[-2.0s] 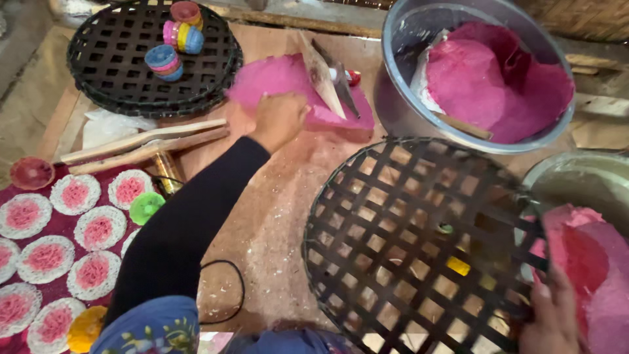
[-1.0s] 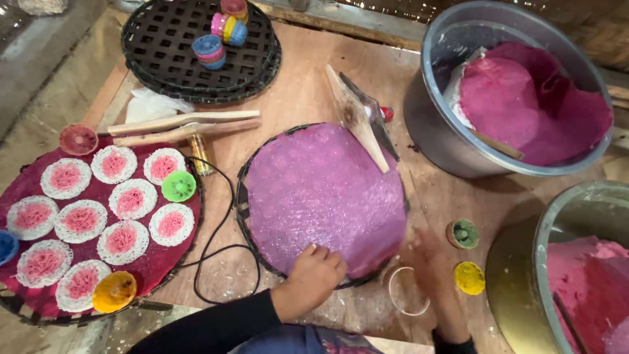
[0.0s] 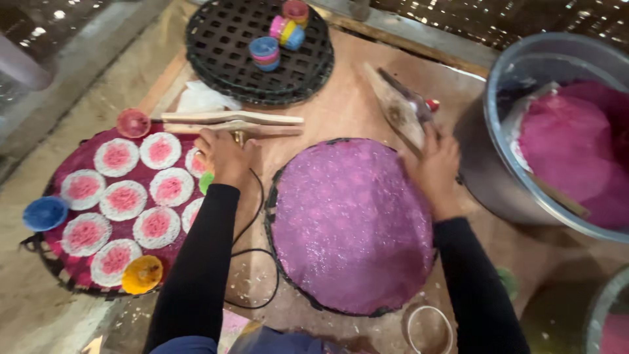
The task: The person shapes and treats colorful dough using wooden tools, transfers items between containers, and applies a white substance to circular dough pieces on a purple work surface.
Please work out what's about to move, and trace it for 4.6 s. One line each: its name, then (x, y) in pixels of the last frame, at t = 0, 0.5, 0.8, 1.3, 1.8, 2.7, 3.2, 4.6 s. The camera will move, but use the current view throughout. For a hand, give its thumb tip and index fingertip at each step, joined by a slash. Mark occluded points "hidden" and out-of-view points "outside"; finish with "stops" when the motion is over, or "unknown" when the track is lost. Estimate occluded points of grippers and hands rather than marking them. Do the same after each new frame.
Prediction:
wooden press handle with brass barrel: (236, 130) (246, 124) (248, 119) (258, 143) (262, 178) (246, 206) (274, 222) (392, 329)
pale wooden press plunger: (234, 117) (246, 112) (250, 103) (256, 111) (270, 164) (261, 194) (299, 203) (476, 226)
white plastic ring: (429, 330) (429, 330) (429, 330) (429, 330) (447, 345) (328, 245) stops
wooden press with red tube: (403, 106) (411, 120) stops
left hand: (255, 143)/(230, 139) (259, 136)/(231, 128) (267, 130)/(248, 114) (276, 148)/(253, 121) (304, 184)/(278, 157) (289, 206)/(263, 182) (306, 216)/(296, 201) (455, 341)/(476, 327)
right hand: (401, 156)/(424, 127) (430, 236)/(446, 229) (443, 240)/(446, 236) (457, 308)/(455, 296) (464, 329)/(463, 320) (379, 316)/(374, 292) (380, 229)/(377, 205) (526, 207)/(509, 204)

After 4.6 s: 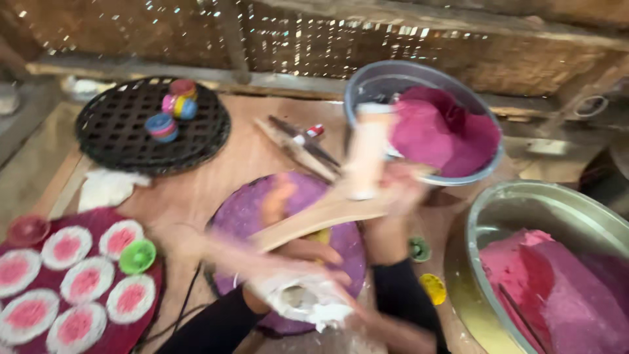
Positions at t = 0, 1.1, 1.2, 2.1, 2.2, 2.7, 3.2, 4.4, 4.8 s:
wooden press handle with brass barrel: (295, 293) (316, 208) (318, 208) (299, 216) (304, 213) (321, 158) (327, 180) (210, 190) (266, 256)
pale wooden press plunger: (349, 197) (293, 161) (293, 161) (280, 171) (285, 169) (286, 128) (282, 136) (316, 242) (403, 249)
wooden-handled dough knife: hidden (416, 101) (407, 102) (426, 170) (432, 169) (469, 172) hidden (447, 170) (447, 170)
left hand: (351, 286)/(351, 263) (308, 194)/(289, 173) (311, 193)/(290, 173) (303, 189)/(282, 177) (307, 187)/(286, 175) (327, 164)/(327, 140) (330, 177)/(318, 153) (251, 155)/(254, 150) (289, 259)/(282, 232)
right hand: (389, 176)/(378, 178) (404, 108)/(407, 104) (399, 109)/(402, 106) (427, 164)/(430, 166) (433, 164)/(436, 168) (493, 186)/(497, 171) (406, 248)/(400, 219) (340, 213)/(344, 191) (398, 255)/(389, 211)

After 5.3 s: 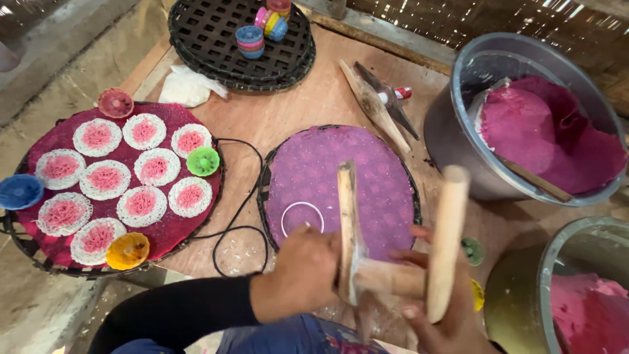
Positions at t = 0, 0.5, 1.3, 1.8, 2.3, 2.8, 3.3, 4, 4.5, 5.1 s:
wooden press handle with brass barrel: (352, 251) (338, 224) (302, 205) (309, 214) (310, 208) (304, 215) (304, 193) (283, 198) (283, 198) (273, 195)
pale wooden press plunger: (442, 251) (378, 210) (327, 194) (331, 202) (329, 195) (322, 203) (330, 179) (293, 175) (289, 177) (280, 176)
left hand: (357, 286)/(343, 253) (333, 246)/(330, 225) (230, 133)/(249, 158) (235, 146)/(249, 169) (234, 141)/(246, 167) (229, 148)/(241, 172) (330, 205)/(329, 176) (312, 202)/(296, 171) (307, 201)/(292, 171) (301, 200)/(285, 173)
right hand: (399, 302)/(432, 236) (402, 266)/(372, 261) (362, 209)/(364, 237) (362, 217)/(372, 243) (355, 213)/(379, 223) (353, 220)/(385, 236) (373, 193)/(349, 214) (317, 240)/(323, 210) (322, 250)/(323, 222) (305, 255)/(314, 202)

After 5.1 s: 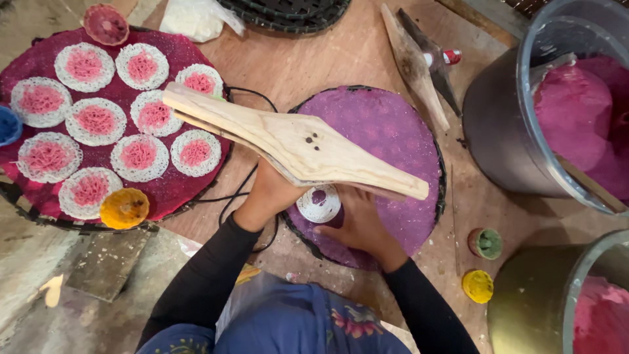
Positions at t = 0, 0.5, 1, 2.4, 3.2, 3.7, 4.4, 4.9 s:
wooden press handle with brass barrel: (295, 165) (278, 170) (390, 250) (448, 242) (431, 206) (423, 212) (433, 195) (458, 127)
pale wooden press plunger: (305, 146) (284, 145) (441, 286) (449, 146) (390, 132) (374, 137) (438, 129) (439, 68)
white plastic ring: (319, 201) (359, 225) hidden (351, 224) stops
wooden-handled dough knife: (590, 183) (590, 183) (590, 183) (557, 159) (595, 73) (628, 132) (552, 164) outside
left hand: (325, 176)/(311, 142) (316, 176)/(300, 143) (429, 261)/(446, 244) (443, 215)/(448, 209) (393, 186)/(399, 181) (381, 192)/(386, 190) (453, 165)/(441, 142) (474, 127)/(472, 95)
right hand: (318, 231)/(336, 176) (351, 248)/(379, 194) (605, 153)/(531, 150) (566, 165)/(573, 154) (554, 73)/(557, 73) (562, 133)/(565, 133) (542, 161)/(541, 164) outside

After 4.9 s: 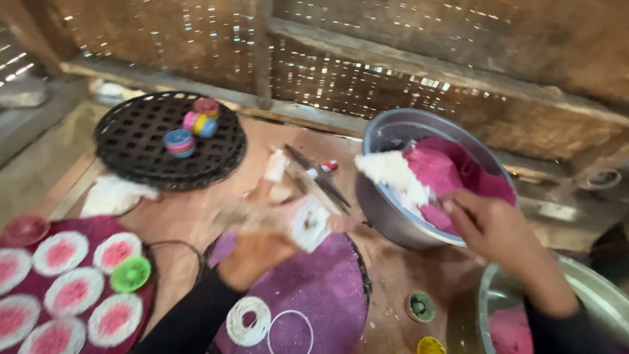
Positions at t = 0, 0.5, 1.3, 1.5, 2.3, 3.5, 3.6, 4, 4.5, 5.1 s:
round black woven tray: (287, 293) (287, 293) (287, 293) (287, 293) (287, 293) (287, 293) (287, 293) (292, 288) (289, 279) (297, 268)
round purple cloth: (289, 291) (289, 291) (289, 291) (289, 291) (289, 291) (289, 291) (289, 291) (294, 286) (291, 278) (297, 268)
wooden press handle with brass barrel: (303, 222) (304, 253) (251, 227) (168, 252) (250, 308) (312, 299) (350, 262) (377, 229) (367, 293) (224, 296)
pale wooden press plunger: (270, 189) (247, 212) (209, 200) (240, 232) (399, 331) (353, 277) (386, 257) (403, 230) (403, 297) (250, 272)
wooden-handled dough knife: (440, 202) (414, 321) (378, 290) (440, 197) (439, 217) stops
left hand: (314, 218)/(301, 198) (306, 238)/(300, 227) (266, 233)/(238, 220) (237, 265)/(218, 242) (278, 320)/(275, 307) (237, 331)/(223, 310) (194, 313)/(169, 296) (204, 317)/(188, 311) (212, 235)/(207, 217) (118, 245)/(174, 225)
right hand: (450, 208)/(449, 206) (350, 299)/(341, 270) (382, 304)/(382, 307) (445, 210)/(453, 214) (407, 349)/(380, 288) (335, 342)/outside (354, 315)/(352, 306) (382, 269)/(371, 260) outside/(370, 338) (298, 289)/(295, 310)

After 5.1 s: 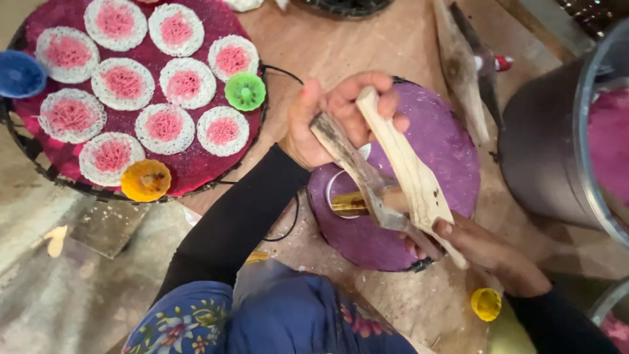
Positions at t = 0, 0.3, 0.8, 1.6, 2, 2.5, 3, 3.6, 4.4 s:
round black woven tray: (393, 175) (393, 175) (393, 175) (393, 175) (393, 175) (393, 175) (393, 175) (381, 180) (388, 201)
round purple cloth: (395, 176) (395, 176) (395, 176) (395, 176) (395, 176) (395, 176) (395, 176) (384, 182) (392, 203)
wooden press handle with brass barrel: (375, 194) (365, 188) (372, 192) (360, 191) (375, 183) (366, 180) (356, 176) (349, 180) (335, 169)
pale wooden press plunger: (418, 185) (398, 179) (401, 184) (383, 181) (404, 184) (386, 155) (371, 155) (361, 157) (348, 144)
white plastic ring: (348, 195) (348, 195) (348, 195) (348, 195) (348, 195) (348, 195) (378, 218) (391, 251) (391, 251)
left hand: (308, 82)/(384, 90) (314, 91)/(329, 113) (320, 101)/(329, 123) (300, 95)/(306, 119) (310, 79)/(354, 100) (397, 189)/(393, 148) (384, 192)/(375, 145) (381, 193)/(372, 153) (374, 181)/(368, 144)
right hand: (445, 225)/(408, 231) (418, 210)/(406, 219) (418, 217)/(419, 234) (395, 215)/(414, 230) (418, 218)/(424, 210) (383, 209)/(390, 181) (368, 237)/(386, 191) (477, 201)/(489, 195) (431, 284)/(429, 268)

